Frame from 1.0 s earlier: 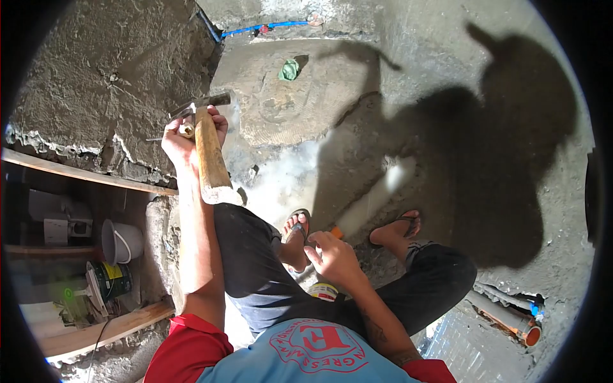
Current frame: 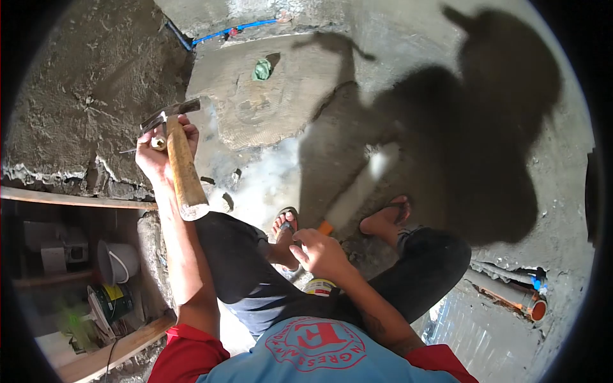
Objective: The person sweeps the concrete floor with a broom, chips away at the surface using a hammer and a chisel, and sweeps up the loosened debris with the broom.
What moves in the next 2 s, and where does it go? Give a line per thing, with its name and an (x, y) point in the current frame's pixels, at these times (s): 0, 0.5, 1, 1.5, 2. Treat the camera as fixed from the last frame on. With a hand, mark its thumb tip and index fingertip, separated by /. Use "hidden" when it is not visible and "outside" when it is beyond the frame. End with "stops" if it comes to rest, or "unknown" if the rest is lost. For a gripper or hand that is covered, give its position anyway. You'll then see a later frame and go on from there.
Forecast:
wooden-handled claw hammer: (181, 155) (171, 157) (268, 163) (336, 172) (327, 164)
white-handled chisel: (158, 142) (153, 144) (198, 115) (216, 89) (220, 137)
left hand: (153, 131)/(173, 117) (151, 128)/(178, 112) (234, 113)/(247, 104) (227, 99)/(230, 105) (227, 140)/(224, 149)
right hand: (295, 249)/(298, 240) (297, 247)/(300, 241) (279, 213)/(281, 194) (326, 221)/(326, 202) (321, 171)/(326, 186)

